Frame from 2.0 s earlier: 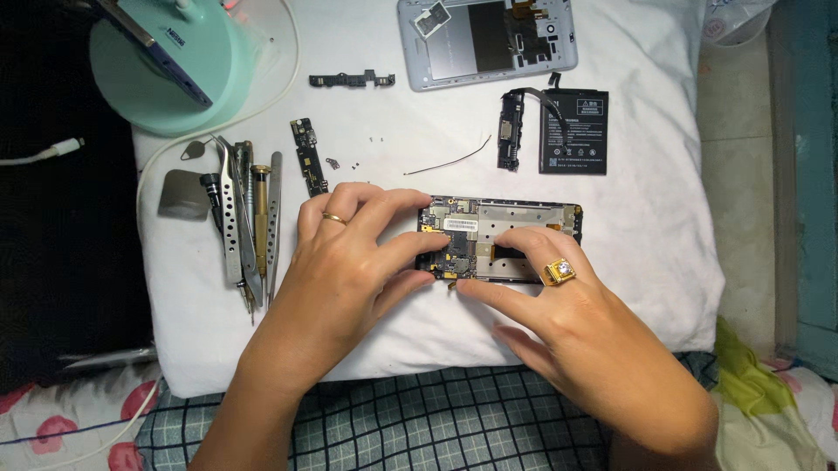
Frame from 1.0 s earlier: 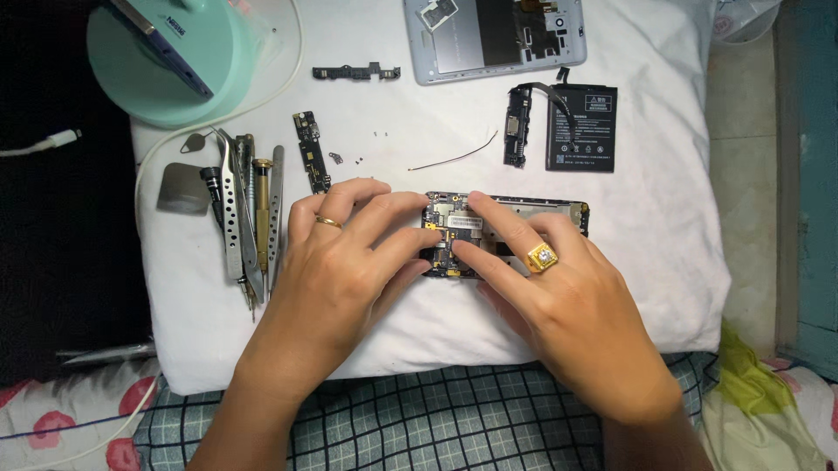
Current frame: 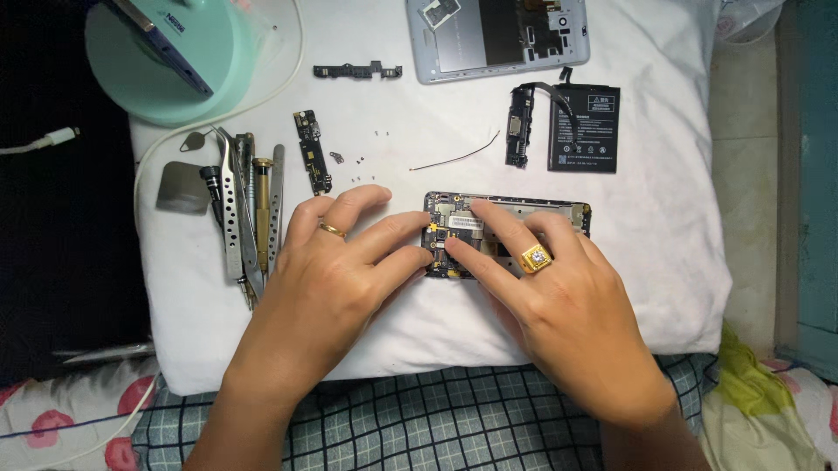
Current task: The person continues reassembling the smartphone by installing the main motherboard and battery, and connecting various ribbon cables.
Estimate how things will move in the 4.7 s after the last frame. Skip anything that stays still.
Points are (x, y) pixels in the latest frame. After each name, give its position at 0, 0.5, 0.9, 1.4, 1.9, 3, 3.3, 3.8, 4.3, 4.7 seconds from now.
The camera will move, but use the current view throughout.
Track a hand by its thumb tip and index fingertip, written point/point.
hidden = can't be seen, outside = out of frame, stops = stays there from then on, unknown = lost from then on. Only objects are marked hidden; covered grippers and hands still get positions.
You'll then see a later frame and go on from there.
left hand: (409, 269)/(414, 258) (406, 255)/(424, 229) (407, 272)/(412, 255) (408, 267)/(413, 256) (414, 270)/(427, 257) (415, 289)/(440, 263) (417, 293)/(443, 266) (408, 290)/(453, 269) (408, 285)/(453, 271) (425, 289)/(451, 274)
right hand: (488, 278)/(451, 242) (491, 277)/(440, 239) (488, 283)/(443, 241) (480, 281)/(461, 250) (496, 294)/(469, 259) (490, 304)/(472, 269) (491, 302)/(468, 269) (490, 301)/(468, 268) (496, 296)/(473, 273) (510, 302)/(471, 280)

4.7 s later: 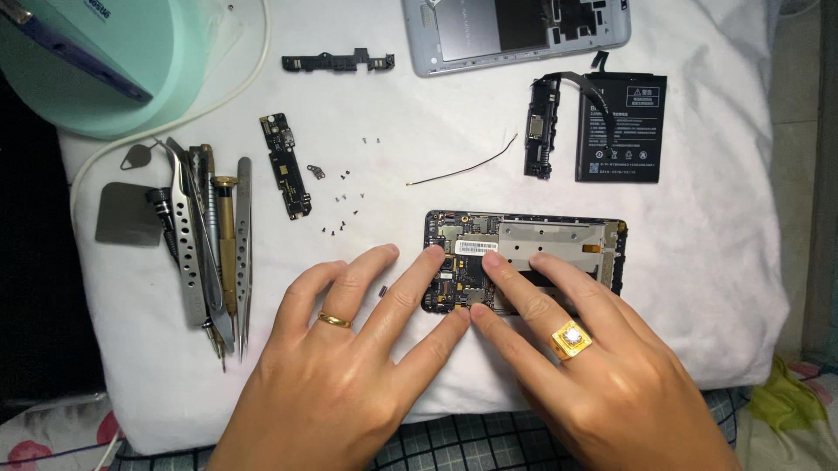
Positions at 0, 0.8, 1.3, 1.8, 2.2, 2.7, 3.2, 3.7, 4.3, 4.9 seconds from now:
left hand: (427, 329)/(459, 306) (424, 331)/(455, 309) (422, 332)/(458, 310) (446, 347)/(461, 314) (437, 347)/(464, 315) (439, 340)/(463, 313) (423, 342)/(460, 309) stops
right hand: (533, 341)/(483, 310) (526, 348)/(487, 316) (528, 345)/(489, 318) (528, 346)/(483, 315) (518, 351)/(486, 312) (525, 350)/(484, 309) (521, 348)/(486, 309) (523, 347)/(488, 314) (526, 346)/(485, 311) (519, 347)/(486, 312)

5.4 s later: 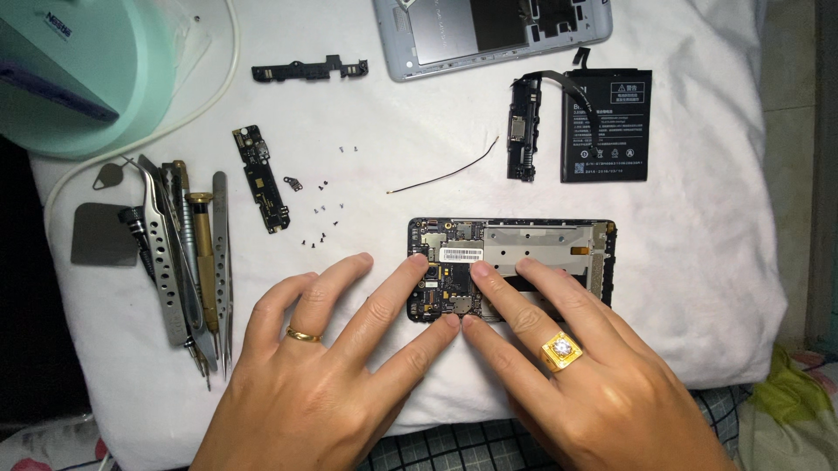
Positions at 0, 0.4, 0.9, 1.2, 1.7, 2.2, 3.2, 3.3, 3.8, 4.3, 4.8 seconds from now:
left hand: (409, 353)/(447, 318) (414, 351)/(445, 322) (416, 351)/(446, 317) (417, 353)/(450, 317) (408, 351)/(448, 317) (420, 349)/(442, 323) (424, 355)/(446, 320) (424, 354)/(448, 320) (419, 350)/(445, 322) (422, 351)/(452, 317) (426, 354)/(443, 302)

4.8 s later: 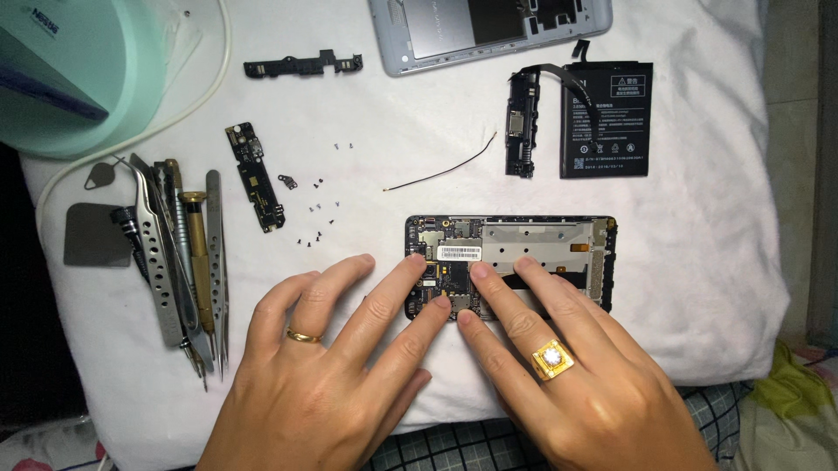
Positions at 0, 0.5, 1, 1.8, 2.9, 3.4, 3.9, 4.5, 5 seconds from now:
straight perforated steel tweezers: (216, 271) (216, 271) (216, 271) (216, 271) (204, 275) (291, 310) (323, 299) (327, 299) (326, 293)
left hand: (424, 352)/(441, 300) (411, 350)/(444, 319) (403, 348)/(394, 316) (247, 287)/(211, 267) (220, 292)/(198, 323) (368, 314)/(303, 283) (387, 296)/(314, 277) (390, 295)/(319, 278) (388, 284)/(319, 272)

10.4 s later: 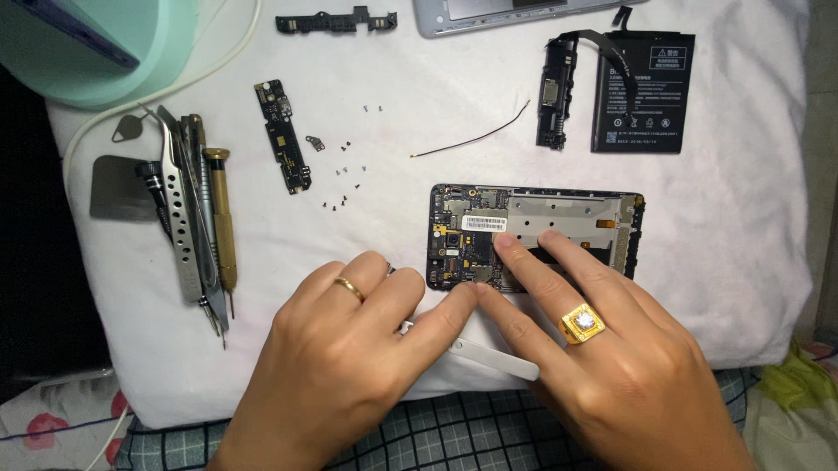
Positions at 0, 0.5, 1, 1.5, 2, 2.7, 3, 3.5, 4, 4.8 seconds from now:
open smartphone chassis with motherboard: (534, 241) (534, 241) (534, 241) (542, 239) (553, 262) stops
straight perforated steel tweezers: (429, 336) (427, 327) (380, 350) (178, 310) (279, 245) (301, 238) (302, 241) (298, 250) (296, 251) (291, 244)
left hand: (443, 288)/(458, 283) (441, 276)/(463, 274) (420, 313)/(422, 261) (220, 295)/(306, 273) (355, 243)/(293, 224) (372, 239)/(308, 220) (372, 239)/(313, 222) (375, 246)/(308, 232) (374, 246)/(301, 231) (371, 246)/(297, 227)
right hand: (544, 316)/(479, 287) (522, 319)/(484, 284) (506, 305)/(495, 280) (465, 298)/(494, 200) (470, 299)/(482, 243) (474, 299)/(481, 247) stops

